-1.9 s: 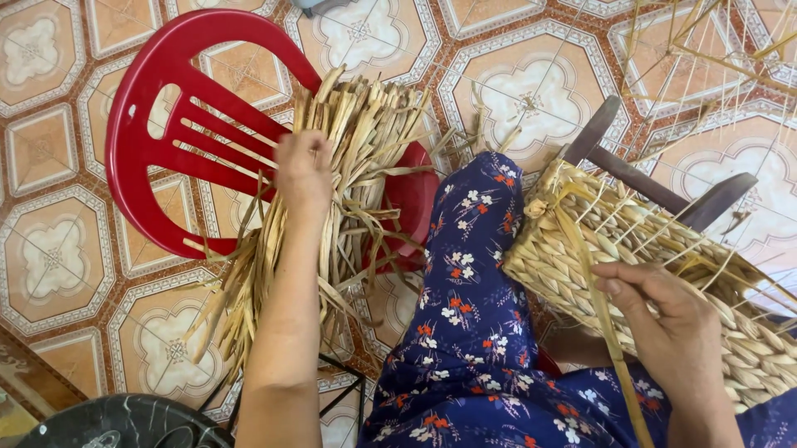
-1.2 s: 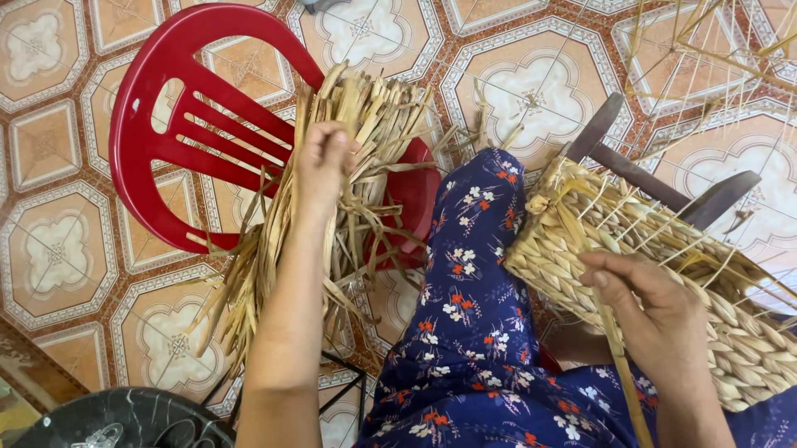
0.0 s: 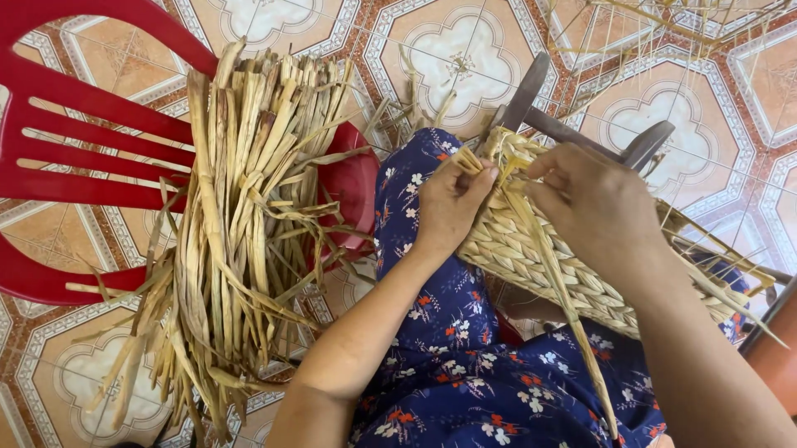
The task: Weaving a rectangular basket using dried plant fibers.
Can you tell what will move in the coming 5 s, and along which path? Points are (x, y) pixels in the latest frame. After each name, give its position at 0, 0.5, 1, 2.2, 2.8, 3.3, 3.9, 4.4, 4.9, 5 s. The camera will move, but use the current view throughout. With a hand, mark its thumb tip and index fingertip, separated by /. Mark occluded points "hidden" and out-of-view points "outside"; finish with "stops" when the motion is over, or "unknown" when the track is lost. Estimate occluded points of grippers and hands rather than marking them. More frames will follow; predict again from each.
rectangular woven basket: (598, 243) (594, 236) (593, 234) (622, 249) (626, 256) stops
dried fiber strand: (567, 305) (567, 305) (567, 305) hidden (541, 268) (568, 323) (536, 263) (721, 269) (662, 186) (675, 203)
dried fiber strand: (660, 249) (651, 226) (638, 208) (649, 253) (695, 225) (682, 231) (683, 263) (702, 259) (722, 254) (722, 254)
left hand: (492, 174)/(491, 170) (482, 168)/(481, 163) (476, 171)/(476, 158) (528, 193)/(528, 189) (526, 184)/(528, 184) (540, 206)/(556, 198) (540, 192)/(546, 188) (557, 219)/(560, 216) (544, 194)/(538, 190) (546, 197)/(542, 193)
right hand: (530, 189)/(539, 175) (497, 155)/(511, 164) (472, 187)/(501, 166) (554, 268)/(552, 255) (547, 217)/(542, 210) (592, 229)/(608, 223) (522, 277)/(555, 265) (600, 233)/(609, 224) (543, 224)/(552, 221) (576, 215)/(575, 208)

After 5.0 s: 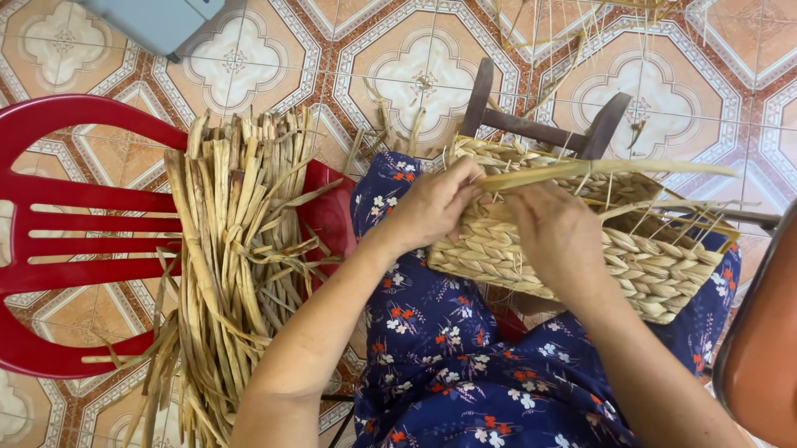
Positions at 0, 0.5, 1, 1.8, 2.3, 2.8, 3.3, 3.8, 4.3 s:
dried fiber strand: (604, 167) (619, 245) (536, 235) (619, 272) (647, 271) (602, 258) (563, 246) (529, 236) (631, 273)
dried fiber strand: (629, 208) (629, 208) (629, 208) (487, 261) (627, 141) (553, 310) (561, 310) (593, 178) (537, 246)
left hand: (485, 187)/(481, 185) (486, 193)/(486, 194) (497, 187)/(499, 191) (495, 184)/(490, 176) (502, 196)/(495, 192) (513, 199)/(515, 204) (496, 185)/(503, 176) (530, 208)/(515, 208) (528, 205)/(527, 209)
right hand: (512, 198)/(511, 192) (508, 215)/(518, 188) (526, 262)/(546, 238) (506, 277)/(510, 274) (546, 221)/(543, 205) (553, 226)/(567, 199) (567, 260)/(581, 252) (568, 241)/(563, 225) (538, 229)/(550, 211)

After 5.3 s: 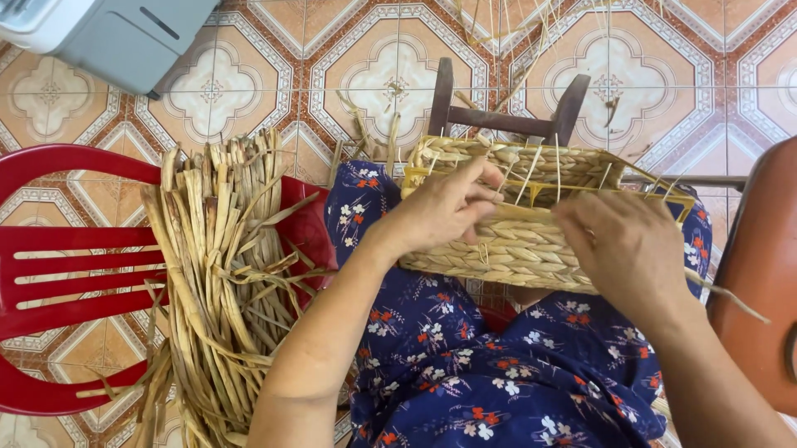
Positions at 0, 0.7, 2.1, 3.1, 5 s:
rectangular woven basket: (545, 215) (539, 213) (527, 223) (527, 223) (527, 217)
dried fiber strand: (685, 274) hidden (636, 268) stops
long dried fiber strand: hidden hidden (152, 256) (489, 323) (732, 336)
left hand: (498, 194)/(499, 182) (498, 194)/(501, 196) (178, 251)/(177, 260) (479, 311)/(485, 291) (507, 204)/(500, 192)
right hand: (558, 221)/(564, 217) (519, 210)/(528, 190) (667, 206)/(659, 207) (495, 351)/(505, 337) (680, 238)/(671, 217)

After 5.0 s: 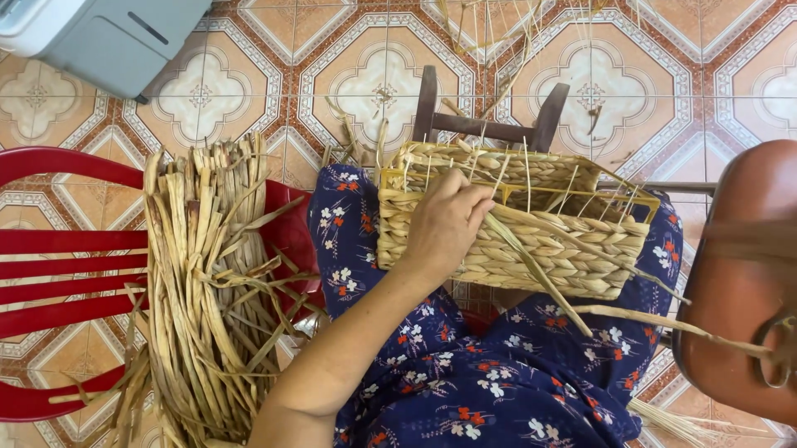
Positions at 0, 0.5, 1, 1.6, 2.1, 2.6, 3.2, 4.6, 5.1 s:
dried fiber strand: (538, 274) (528, 285) (498, 232) (500, 220) (502, 210) (500, 205) (489, 207) hidden (602, 259)
long dried fiber strand: (710, 336) (684, 276) (685, 278) (676, 291) (598, 252) (599, 253) (609, 265) (558, 298) (559, 309)
left hand: (494, 207)/(486, 196) (478, 224)/(475, 218) (491, 197)/(479, 191) (503, 249)/(494, 239) (499, 213)/(491, 207) (497, 211)/(484, 209) (494, 209)/(485, 192) (504, 239)/(510, 240) (486, 226)/(506, 205)
right hand: (657, 240)/(648, 219) (498, 210)/(503, 197) (499, 247)/(517, 241) (503, 216)/(497, 201) (521, 154)/(506, 154) (495, 197)/(486, 201) (535, 187)/(537, 189) (542, 250)/(540, 222) (573, 245)/(553, 231)

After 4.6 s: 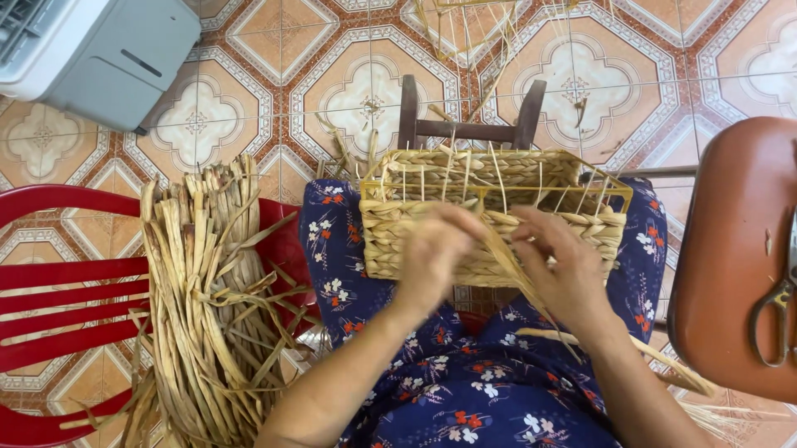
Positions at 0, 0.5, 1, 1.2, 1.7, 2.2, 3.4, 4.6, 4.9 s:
dried fiber strand: hidden (578, 249) (579, 211) (579, 196) (511, 196) (544, 282) (512, 252) (568, 209) (568, 213)
long dried fiber strand: (536, 292) (542, 303) (579, 241) (688, 232) (617, 285) (642, 276) (658, 241) (657, 277) (663, 276)
left hand: (477, 239)/(481, 240) (462, 227)/(478, 204) (494, 228)/(506, 219) (501, 208)/(493, 199) (489, 211)/(493, 204) (513, 212)/(530, 199) (504, 201)/(499, 188) (533, 208)/(539, 201) (516, 197)/(515, 187)
right hand: (518, 245)/(514, 218) (548, 237)/(529, 225) (558, 258)/(548, 229) (545, 238)/(537, 223) (513, 197)/(516, 189) (554, 237)/(572, 215) (535, 282)/(538, 254) (577, 220)/(589, 203) (590, 230)/(602, 217)

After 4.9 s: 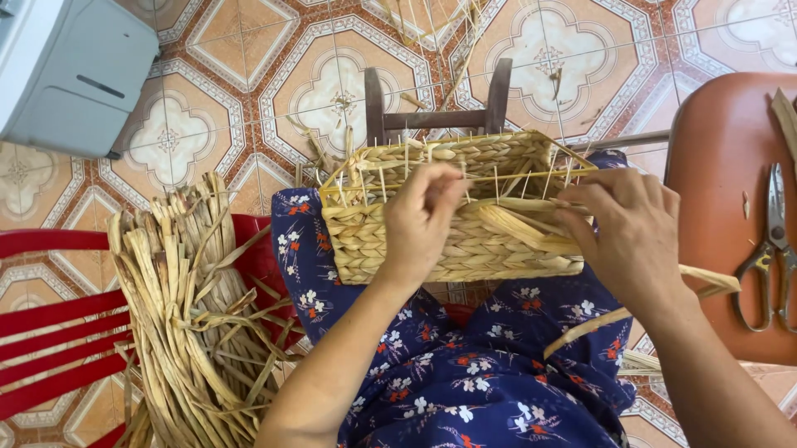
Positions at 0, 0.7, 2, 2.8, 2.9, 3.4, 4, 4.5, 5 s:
long dried fiber strand: (635, 261) (616, 290) (588, 273) (666, 162) (624, 113) (671, 185) (662, 247) (656, 234) (667, 224)
left hand: (480, 194)/(479, 184) (494, 198)/(491, 184) (500, 197)/(509, 191) (516, 200)/(506, 206) (507, 194)/(497, 197) (507, 188)/(505, 196) (505, 197)/(509, 174) (528, 198)/(523, 201) (523, 194)/(522, 195)
right hand: (558, 221)/(569, 206) (535, 270)/(546, 243) (554, 216)/(565, 205) (556, 226)/(554, 209) (548, 221)/(540, 202) (523, 223)/(518, 199) (592, 224)/(609, 217) (602, 227)/(625, 213) (545, 243)/(549, 229)

